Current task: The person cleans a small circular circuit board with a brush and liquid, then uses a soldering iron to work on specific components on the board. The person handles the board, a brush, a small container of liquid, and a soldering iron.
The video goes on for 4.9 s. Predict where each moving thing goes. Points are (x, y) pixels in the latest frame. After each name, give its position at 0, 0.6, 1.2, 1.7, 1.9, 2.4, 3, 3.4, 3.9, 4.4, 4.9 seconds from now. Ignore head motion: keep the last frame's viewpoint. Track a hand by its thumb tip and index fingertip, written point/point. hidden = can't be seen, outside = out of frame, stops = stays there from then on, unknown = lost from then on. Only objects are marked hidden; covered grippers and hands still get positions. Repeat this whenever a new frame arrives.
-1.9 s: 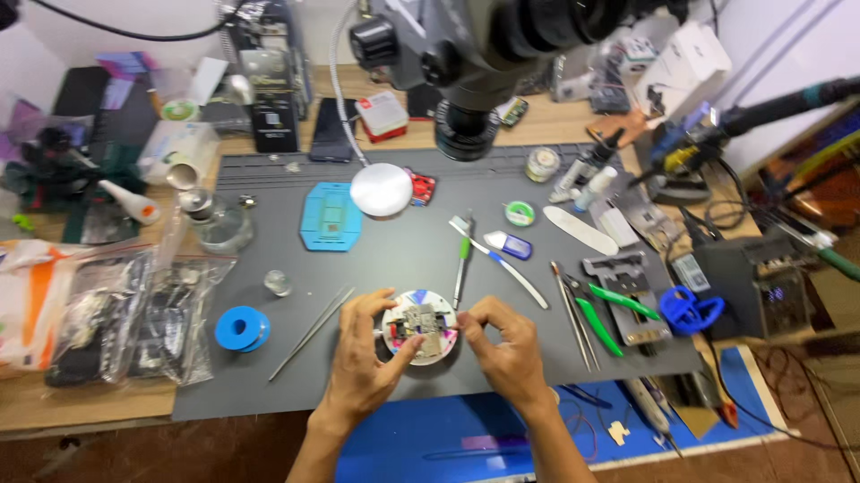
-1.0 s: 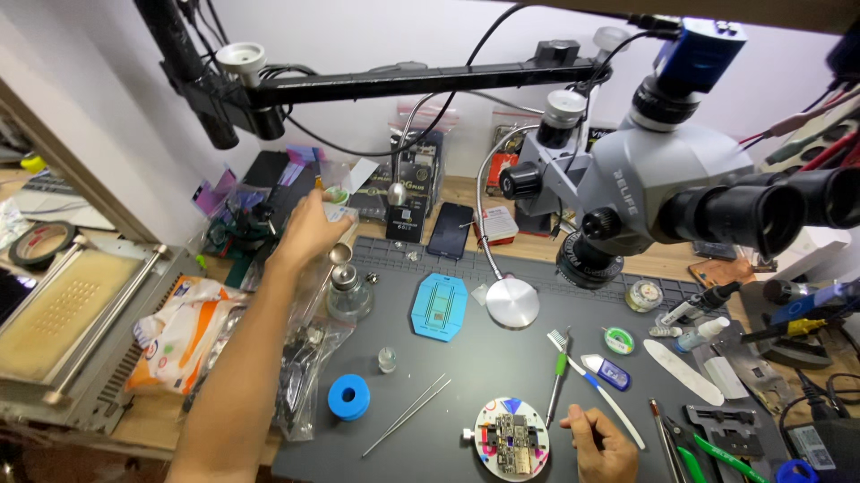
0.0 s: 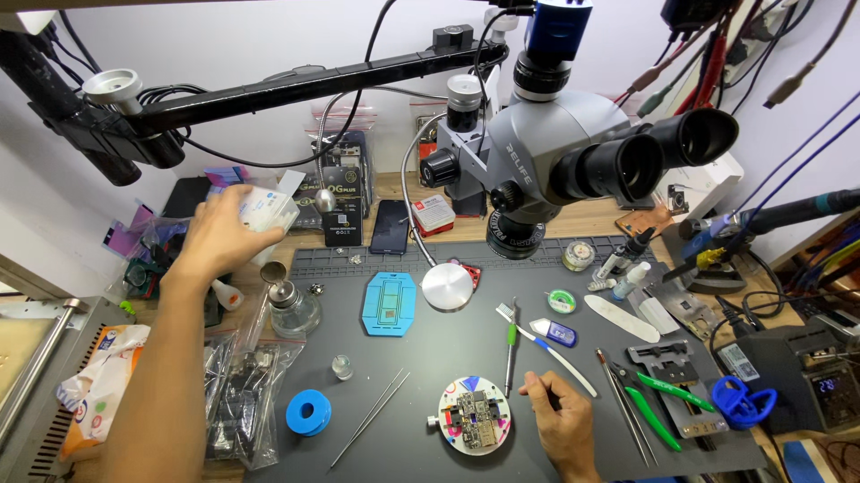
clear plastic cotton swab box: (267, 215) (397, 350) (412, 360) (405, 364) (405, 360) (296, 265) (283, 219) (287, 240) (276, 250) stops
white cotton swab: hidden hidden hidden (430, 349) (444, 355) (474, 355) (501, 391) (477, 385) (314, 292) (299, 291) (296, 288)
left hand: (277, 233)/(250, 187) (410, 376)/(391, 323) (406, 352)/(391, 319) (418, 374)/(390, 327) (428, 382)/(394, 321) (315, 295)/(269, 243) (294, 236)/(262, 199) (308, 250)/(268, 217) (278, 272)/(259, 260) (295, 298)/(276, 287) (295, 297)/(273, 285)
right hand: (530, 378)/(524, 403) (422, 395)/(416, 357) (422, 372)/(424, 342) (437, 348)/(449, 362) (459, 331)/(464, 359) (497, 334)/(491, 350) (507, 394)/(507, 387) (494, 387)/(479, 385) (337, 297)/(323, 287) (303, 292)/(306, 286) (306, 286)/(310, 286)

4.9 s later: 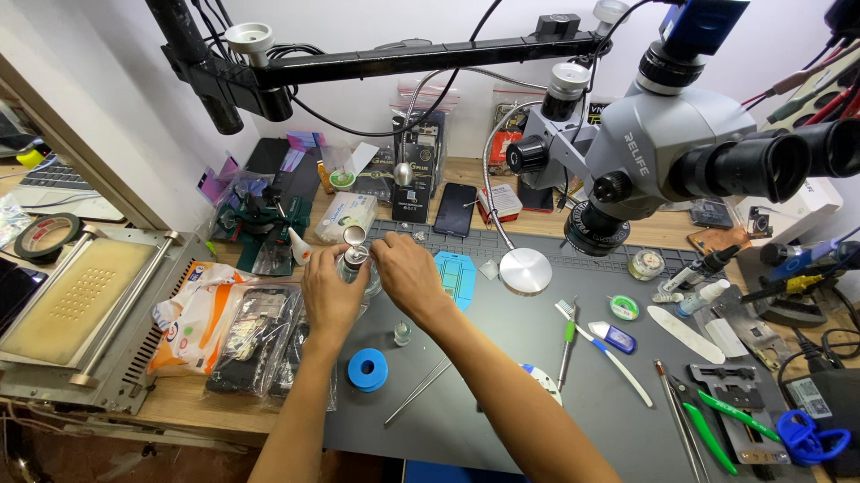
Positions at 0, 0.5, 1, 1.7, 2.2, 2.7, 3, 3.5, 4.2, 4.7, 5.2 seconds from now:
white cotton swab: (368, 255) (377, 257) (554, 389) (546, 392) (543, 393) (544, 390) (543, 392) (545, 395) (546, 393) (551, 394) (549, 400)
small clear dropper bottle: (402, 333) (402, 333) (399, 328) (479, 365) (482, 369) (485, 372) (486, 371) (485, 371) (486, 378) (488, 380) (493, 386)
left hand: (366, 263)/(347, 249) (354, 308)/(351, 288) (406, 334)/(395, 322) (482, 378)/(479, 355) (486, 384)/(479, 355) (489, 385)/(487, 359) (489, 384)/(487, 359) (489, 383)/(486, 356) (492, 388)/(492, 364) (491, 390)/(490, 363) (497, 395)/(497, 369)
right hand: (377, 255)/(380, 256) (389, 255)/(389, 269) (561, 389)/(556, 382) (555, 395)/(553, 395) (554, 397)/(551, 395) (554, 394)/(553, 393) (556, 395)/(556, 394) (556, 399)/(552, 394) (560, 399)/(555, 394) (562, 400)/(558, 396) (559, 405)/(555, 402)

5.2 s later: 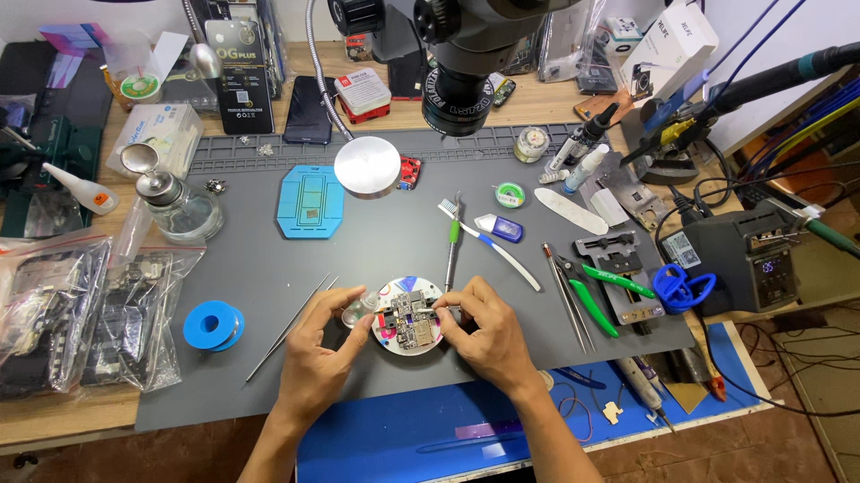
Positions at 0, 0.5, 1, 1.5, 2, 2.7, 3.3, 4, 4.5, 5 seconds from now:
white cotton swab: (430, 310) (424, 304) (423, 301) (424, 299) (423, 304) (422, 303) (424, 302) (448, 292) stops
right hand: (441, 312)/(437, 310) (439, 307)/(432, 303) (436, 302)/(430, 294) (435, 298)/(431, 297) (434, 303)/(432, 300) (434, 301)/(431, 297) (436, 303)/(432, 295) (441, 300)/(426, 295) stops

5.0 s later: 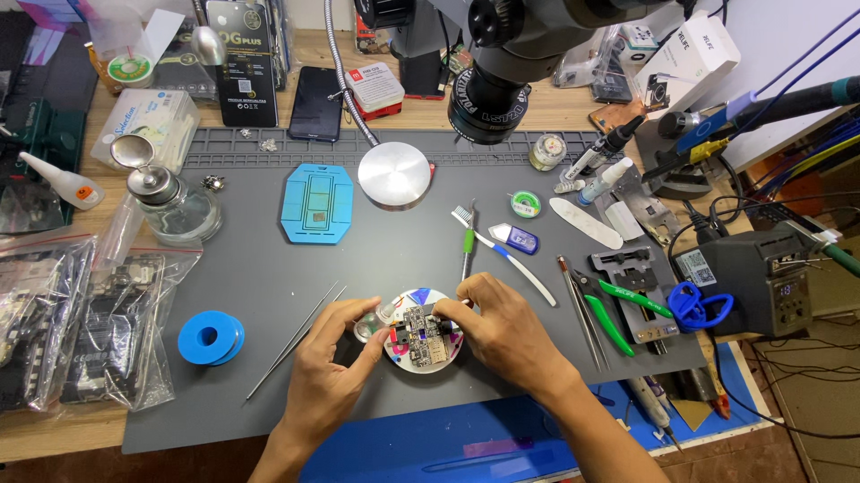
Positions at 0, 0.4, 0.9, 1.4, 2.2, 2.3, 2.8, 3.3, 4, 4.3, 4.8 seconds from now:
white cotton swab: (464, 303) (446, 321) (445, 316) (442, 317) (470, 312) (469, 314) (470, 312) (455, 315) (446, 323) (443, 316) (442, 317)
small clear dropper bottle: (372, 322) (371, 323) (372, 322) (373, 322) (387, 323) (388, 324) (391, 322) (397, 317) (375, 317) (358, 314) (353, 311)
left hand: (384, 334)/(380, 303) (384, 335)/(380, 304) (383, 334)/(379, 303) (385, 335)/(379, 302) (390, 337)/(398, 308) (390, 338)/(398, 308) (390, 337)/(407, 313) (389, 339)/(411, 317) (375, 333)/(374, 301) (363, 326)/(361, 295) (362, 324)/(353, 288)
right hand: (455, 310)/(440, 307) (445, 332)/(453, 323) (454, 311)/(453, 303) (456, 310)/(454, 305) (474, 315)/(472, 299) (471, 317)/(471, 310) (480, 319)/(474, 307) (470, 323)/(466, 312) (461, 326)/(459, 324) stops

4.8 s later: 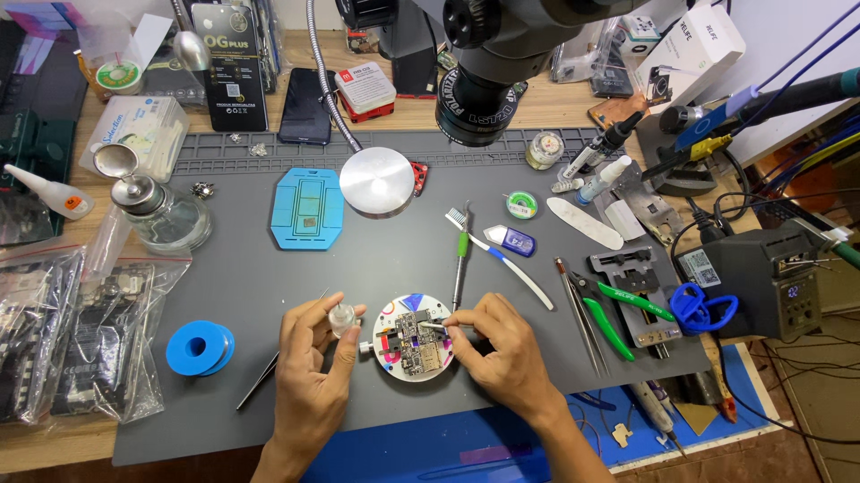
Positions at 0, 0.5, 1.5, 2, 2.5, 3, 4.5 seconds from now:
left hand: (352, 333)/(342, 296) (361, 336)/(352, 303) (354, 334)/(344, 296) (342, 335)/(337, 312) (433, 381)/(430, 325) (432, 383)/(423, 335) (376, 350)/(355, 317)

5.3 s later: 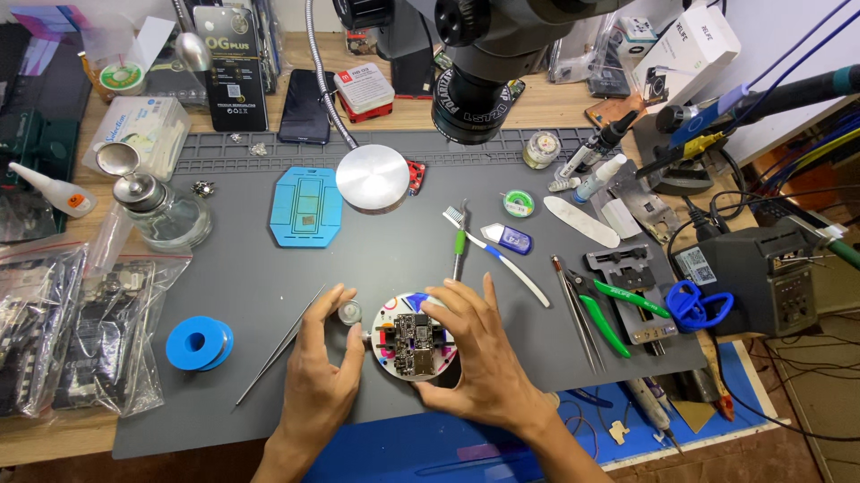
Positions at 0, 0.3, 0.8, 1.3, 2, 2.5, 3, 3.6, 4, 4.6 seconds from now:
round white holder with circuit board: (414, 337) (413, 333) (396, 328) (396, 328) (399, 331) (399, 337) stops
white cotton swab: (449, 284) (451, 285) (450, 284) (467, 290) (421, 332) (416, 336) (412, 342) (419, 339) (414, 348) (412, 347)
small clear dropper bottle: (349, 314) (347, 314) (298, 298) (266, 284) stops
left hand: (354, 331)/(338, 288) (355, 331)/(331, 289) (308, 309)/(290, 282) (270, 298)/(223, 273) (426, 369)/(388, 290) (424, 371)/(383, 309) (422, 362)/(384, 311) stops
right hand: (412, 379)/(422, 308) (409, 375)/(427, 313) (438, 323)/(458, 288) (481, 307)/(479, 299) (433, 337)/(435, 334) (430, 343)/(429, 343) (425, 348)/(428, 350) (431, 344)/(435, 352) (426, 355)/(430, 358) (421, 353)/(428, 356)

